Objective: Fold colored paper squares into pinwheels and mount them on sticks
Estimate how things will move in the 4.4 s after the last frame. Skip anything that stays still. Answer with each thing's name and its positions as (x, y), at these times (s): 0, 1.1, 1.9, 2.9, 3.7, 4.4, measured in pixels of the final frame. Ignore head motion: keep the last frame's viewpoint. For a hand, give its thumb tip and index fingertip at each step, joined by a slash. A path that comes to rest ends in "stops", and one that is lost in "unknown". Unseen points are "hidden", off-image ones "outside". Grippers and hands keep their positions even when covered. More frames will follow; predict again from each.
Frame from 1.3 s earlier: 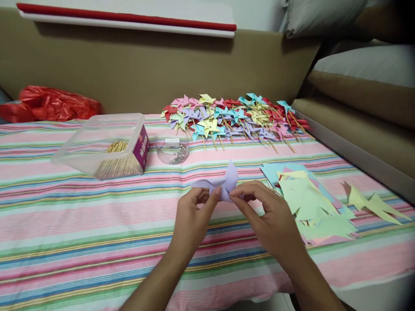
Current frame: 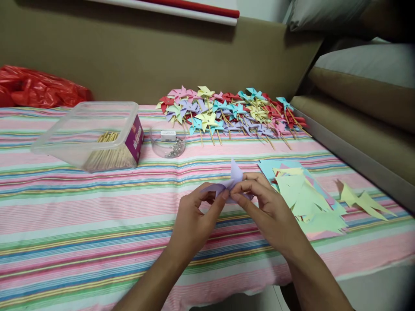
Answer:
purple paper pinwheel: (228, 187) (233, 186) (231, 194) (225, 184) (202, 170) (212, 160)
left hand: (228, 194)/(231, 199) (229, 195)/(231, 194) (218, 197)/(228, 192) (215, 189)/(216, 184) (187, 193)/(189, 167) (92, 124)/(99, 124)
right hand: (235, 192)/(231, 197) (233, 191)/(229, 185) (235, 192)/(233, 190) (225, 184)/(221, 183) (206, 169)/(201, 162) (216, 160)/(206, 158)

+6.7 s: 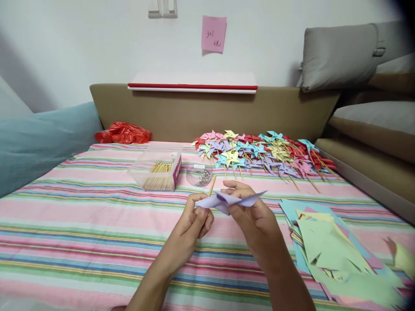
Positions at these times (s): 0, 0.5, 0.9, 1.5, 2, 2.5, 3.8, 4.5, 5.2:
purple paper pinwheel: (228, 201) (217, 213) (213, 217) (213, 221) (212, 223) (216, 217) (187, 172) (261, 164) (246, 160)
wooden stick: (211, 192) (213, 198) (216, 204) (217, 206) (215, 207) (219, 208) (189, 203) (263, 190) (251, 176)
left hand: (208, 205)/(213, 203) (209, 214)/(205, 233) (209, 218)/(205, 238) (209, 220)/(203, 236) (207, 219)/(201, 226) (201, 217)/(201, 233) (193, 194)/(192, 194) (201, 200)/(203, 227) (205, 203)/(208, 229)
right hand: (230, 202)/(226, 199) (230, 211)/(223, 209) (232, 214)/(222, 212) (230, 216)/(222, 217) (230, 217)/(222, 216) (228, 215)/(223, 214) (190, 223)/(188, 239) (255, 189)/(255, 191) (248, 184)/(250, 183)

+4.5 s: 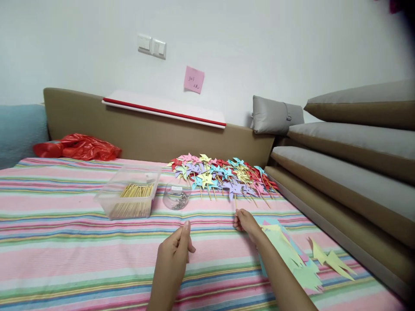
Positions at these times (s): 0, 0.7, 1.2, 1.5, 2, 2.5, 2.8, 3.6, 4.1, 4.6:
purple paper pinwheel: (234, 187) (221, 183) (219, 178) (221, 183) (221, 182) (225, 184) stops
wooden stick: (236, 211) (225, 198) (222, 192) (224, 197) (222, 193) (225, 196) stops
light green paper square: (283, 244) (283, 244) (283, 244) (283, 244) (283, 244) (283, 244) (289, 256) (358, 274) (280, 265) (202, 211)
left hand: (190, 224)/(189, 253) (193, 226)/(194, 254) (195, 228)/(198, 253) (199, 228)/(200, 252) (200, 229)/(201, 254) (204, 228)/(203, 251) (209, 233)/(206, 254) (214, 251)/(206, 273) (229, 227)/(231, 223) (192, 211)/(192, 209)
right hand: (229, 210)/(229, 212) (223, 206)/(224, 205) (221, 202)/(223, 200) (224, 205)/(226, 203) (218, 201)/(221, 199) (266, 220)/(270, 222) (272, 257)/(276, 236) (309, 236)/(297, 222) (247, 219)/(236, 215) (211, 226)/(212, 207)

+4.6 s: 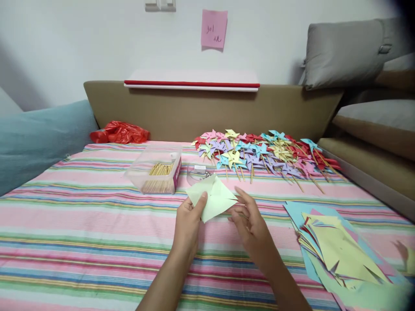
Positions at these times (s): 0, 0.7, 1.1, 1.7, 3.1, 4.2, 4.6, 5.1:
light green paper square: (212, 197) (248, 214) (252, 218) (254, 220) (272, 230) (235, 221) (248, 227) (250, 227)
left hand: (210, 191)/(211, 189) (231, 215)/(233, 211) (240, 219)/(238, 214) (243, 223)/(241, 221) (252, 230)/(248, 219) (227, 211)/(225, 219) (239, 218)/(241, 225) (241, 219)/(244, 222)
right hand: (233, 210)/(235, 187) (248, 225)/(242, 226) (247, 226)/(246, 230) (245, 229)/(245, 233) (254, 221)/(250, 212) (244, 232)/(240, 233) (247, 224)/(245, 226) (244, 223)/(248, 228)

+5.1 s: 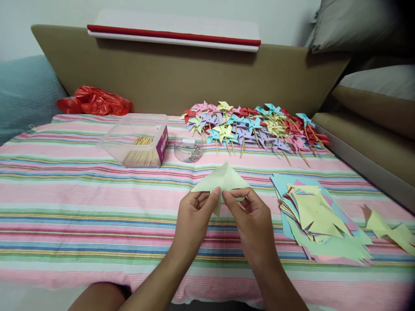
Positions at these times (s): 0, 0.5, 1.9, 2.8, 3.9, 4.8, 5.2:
light green paper square: (221, 184) (216, 183) (229, 200) (218, 187) (212, 183) (221, 186) (225, 187)
left hand: (221, 187)/(226, 191) (218, 187)/(213, 197) (230, 201)/(221, 207) (216, 186)/(215, 197) (211, 183)/(208, 195) (224, 189)/(214, 204) (219, 187)/(210, 202)
right hand: (225, 192)/(229, 197) (221, 195)/(226, 197) (228, 202)/(222, 196) (219, 189)/(216, 186) (228, 199)/(224, 199) (228, 193)/(229, 200) (237, 189)/(242, 176)

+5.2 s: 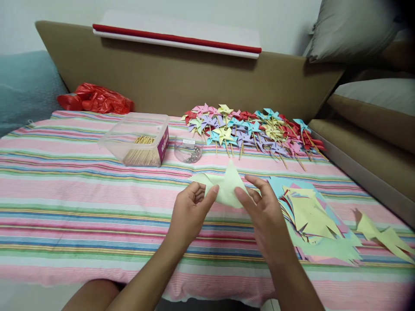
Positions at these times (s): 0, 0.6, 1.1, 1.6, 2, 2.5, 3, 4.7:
light green paper square: (224, 187) (230, 206) (227, 188) (212, 186) (211, 185) (218, 185) (221, 187) (217, 191)
left hand: (219, 187)/(210, 201) (228, 202)/(222, 214) (228, 192)/(226, 196) (210, 181)/(208, 192) (211, 181)/(205, 194) (222, 187)/(215, 199) (223, 189)/(218, 200) (212, 187)/(218, 198)
right hand: (236, 189)/(241, 177) (227, 204)/(223, 199) (227, 191)/(225, 190) (235, 193)/(243, 176) (221, 200)/(218, 202) (226, 194)/(226, 199) (227, 194)/(229, 201) (198, 160)/(200, 165)

